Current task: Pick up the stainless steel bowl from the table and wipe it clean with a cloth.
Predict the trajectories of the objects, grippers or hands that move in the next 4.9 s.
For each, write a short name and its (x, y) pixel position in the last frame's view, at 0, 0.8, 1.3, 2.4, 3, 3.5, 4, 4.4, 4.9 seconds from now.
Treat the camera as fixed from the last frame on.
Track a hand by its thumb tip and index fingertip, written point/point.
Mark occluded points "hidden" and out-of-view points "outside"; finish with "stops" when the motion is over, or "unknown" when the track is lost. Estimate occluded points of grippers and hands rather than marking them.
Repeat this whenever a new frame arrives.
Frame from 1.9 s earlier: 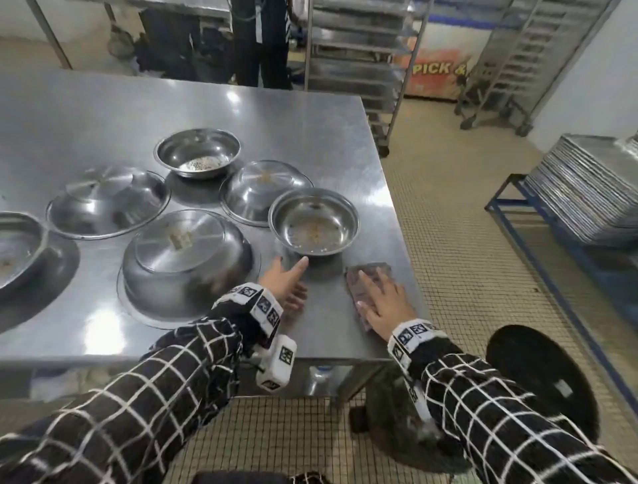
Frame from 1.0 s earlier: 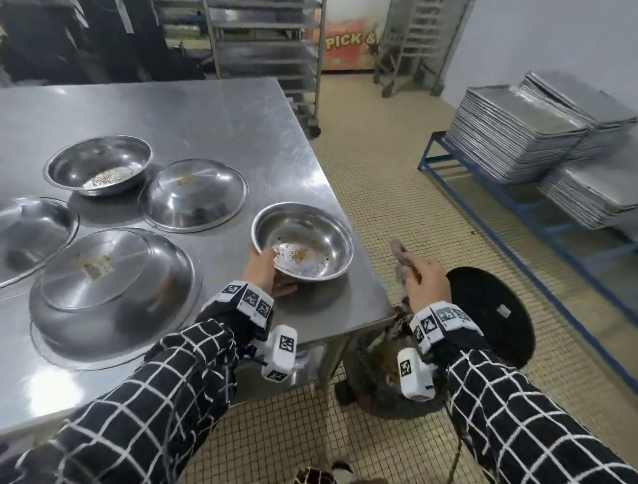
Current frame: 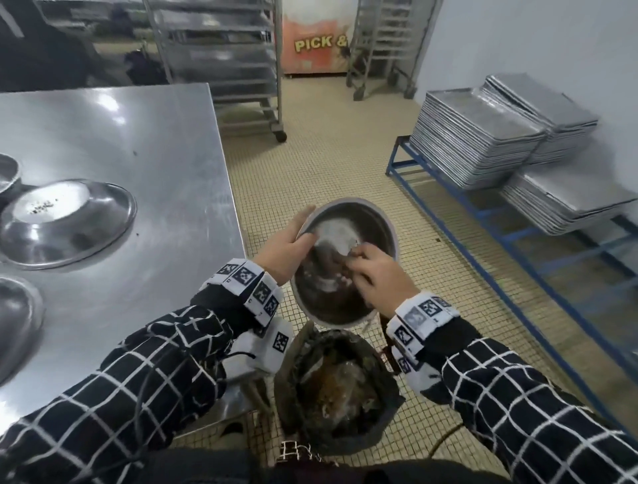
stainless steel bowl: (344, 261) (359, 213) (356, 209) (352, 192) (352, 190) (370, 207) (353, 213) (353, 239) (357, 184)
grey-brown cloth: (334, 261) (343, 246) (370, 191) (374, 181) (363, 247) (358, 235) (378, 218) (391, 192) (422, 194)
left hand: (318, 227)/(320, 204) (337, 190)/(338, 168) (338, 183)/(342, 169) (331, 173)/(334, 154) (330, 173)/(329, 151) (342, 179)/(348, 162) (327, 183)/(334, 175) (322, 191)/(331, 202) (334, 206)/(319, 181)
right hand: (355, 267)/(341, 253) (361, 264)/(336, 248) (377, 205)/(375, 195) (376, 210)/(370, 193) (378, 238)/(369, 233) (350, 262)/(339, 241) (370, 243)/(366, 220) (384, 206)/(393, 184) (410, 196)/(406, 203)

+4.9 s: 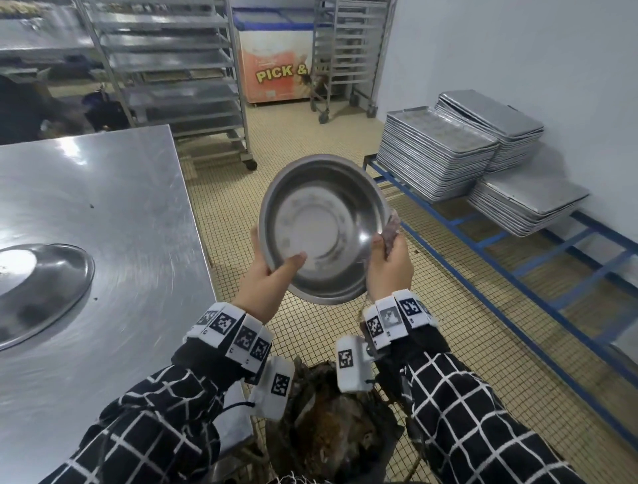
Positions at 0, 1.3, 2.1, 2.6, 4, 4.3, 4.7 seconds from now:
stainless steel bowl: (324, 229) (304, 252) (315, 263) (290, 255) (298, 293) (303, 299) (316, 233)
grey-brown cloth: (391, 231) (332, 268) (375, 244) (358, 259) (337, 250) (352, 251) (378, 248)
left hand: (302, 256)/(285, 229) (268, 223)/(275, 213) (289, 259)/(268, 232) (247, 239)/(257, 238) (254, 251)/(276, 259) (276, 261)/(282, 263) (297, 280)/(263, 226)
right hand: (379, 234)/(376, 241) (315, 290)/(315, 261) (365, 249)/(364, 256) (355, 261)/(351, 275) (329, 278)/(345, 232) (346, 262)/(345, 250) (364, 250)/(356, 257)

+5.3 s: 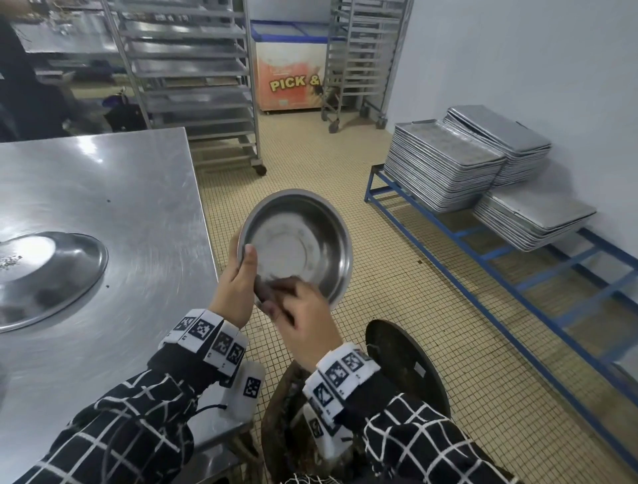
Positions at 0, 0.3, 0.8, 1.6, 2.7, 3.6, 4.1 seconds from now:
stainless steel bowl: (295, 250) (292, 251) (290, 275) (297, 264) (303, 264) (307, 220) (300, 241)
grey-brown cloth: (274, 292) (296, 277) (327, 263) (359, 250) (366, 231) (376, 227) (370, 218)
left hand: (257, 239)/(256, 240) (251, 229)/(260, 215) (255, 242)/(264, 236) (251, 241)/(265, 242) (250, 240)/(274, 249) (288, 247)/(284, 249) (245, 225)/(273, 238)
right hand: (267, 303)/(267, 290) (288, 305)/(280, 282) (314, 292)/(318, 263) (351, 256)/(348, 255) (358, 236)/(355, 239) (364, 230)/(367, 221) (364, 229)/(358, 224)

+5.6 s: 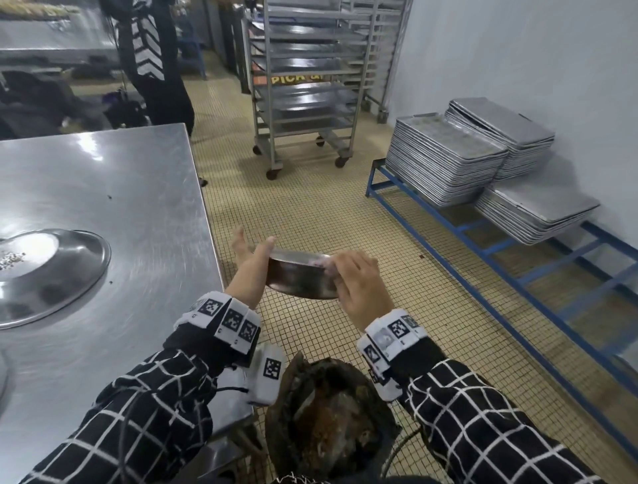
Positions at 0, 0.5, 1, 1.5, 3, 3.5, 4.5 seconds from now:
stainless steel bowl: (302, 274) (321, 270) (319, 259) (319, 263) (313, 284) (322, 283) (306, 292)
grey-brown cloth: (325, 263) (367, 232) (360, 229) (341, 231) (352, 259) (369, 249) (331, 236)
left hand: (271, 234)/(256, 224) (281, 236)/(287, 251) (278, 232)/(292, 243) (279, 236)/(293, 248) (285, 243)/(293, 260) (294, 243)/(298, 266) (284, 247)/(292, 264)
right hand: (332, 268)/(330, 268) (377, 240)/(372, 236) (334, 256)/(345, 220) (318, 264)/(326, 227) (354, 262)/(353, 242) (374, 263)/(371, 235) (320, 270)/(322, 247)

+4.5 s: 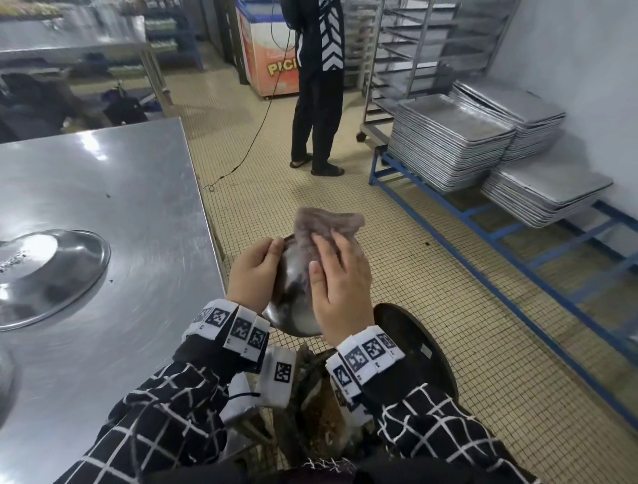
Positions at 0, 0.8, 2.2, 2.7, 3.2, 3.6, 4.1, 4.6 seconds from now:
stainless steel bowl: (302, 284) (311, 263) (305, 276) (320, 279) (327, 287) (325, 267) (323, 274) (325, 280)
grey-brown cloth: (325, 227) (360, 226) (335, 222) (377, 268) (339, 231) (369, 224) (344, 225) (380, 285)
left hand: (278, 240)/(287, 257) (274, 221)/(283, 241) (289, 244)/(297, 259) (278, 249)/(285, 259) (309, 245)/(315, 261) (289, 234)/(306, 244) (295, 239)/(310, 250) (275, 240)/(277, 273)
right hand: (315, 262)/(317, 238) (369, 235)/(366, 216) (315, 263)/(325, 231) (384, 253)/(367, 259) (339, 225)/(339, 230) (377, 235)/(374, 224) (344, 244)/(351, 218) (386, 245)/(360, 257)

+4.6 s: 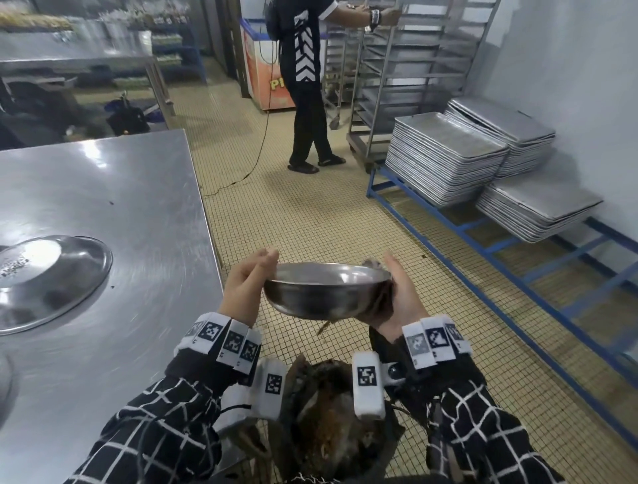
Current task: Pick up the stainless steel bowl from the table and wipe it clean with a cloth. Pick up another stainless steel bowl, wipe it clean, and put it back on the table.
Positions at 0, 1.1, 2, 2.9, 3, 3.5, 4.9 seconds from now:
stainless steel bowl: (325, 289) (134, 327) (114, 338) stops
grey-brown cloth: (379, 294) (185, 350) (123, 333) outside outside outside (418, 323)
stainless steel bowl: hidden hidden outside outside outside outside (310, 318)
left hand: (279, 249)/(279, 280) (59, 361)/(58, 347) outside outside outside outside (260, 297)/(274, 293)
right hand: (385, 255)/(359, 267) (165, 307)/(172, 303) (118, 334)/(122, 296) outside outside outside (419, 324)/(412, 320)

